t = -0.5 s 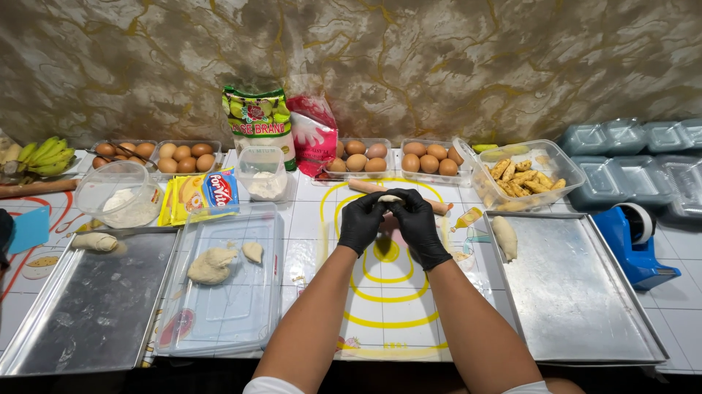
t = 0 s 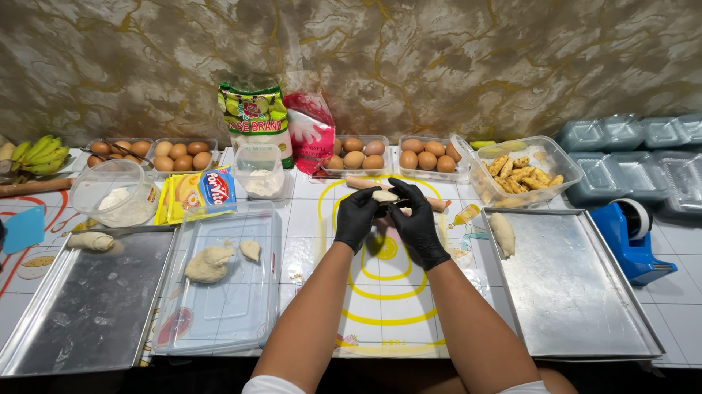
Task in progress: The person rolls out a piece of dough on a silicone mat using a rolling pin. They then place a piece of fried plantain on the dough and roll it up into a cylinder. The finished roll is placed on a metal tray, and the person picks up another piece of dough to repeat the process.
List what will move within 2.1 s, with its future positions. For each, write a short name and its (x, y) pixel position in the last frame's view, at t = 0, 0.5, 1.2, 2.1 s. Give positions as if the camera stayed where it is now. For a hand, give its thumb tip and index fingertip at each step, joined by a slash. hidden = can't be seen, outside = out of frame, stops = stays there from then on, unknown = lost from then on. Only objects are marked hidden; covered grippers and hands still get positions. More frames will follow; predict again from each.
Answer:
right hand: (388, 206)/(390, 178) (384, 202)/(386, 185) (387, 198)/(389, 187) (383, 205)/(384, 196)

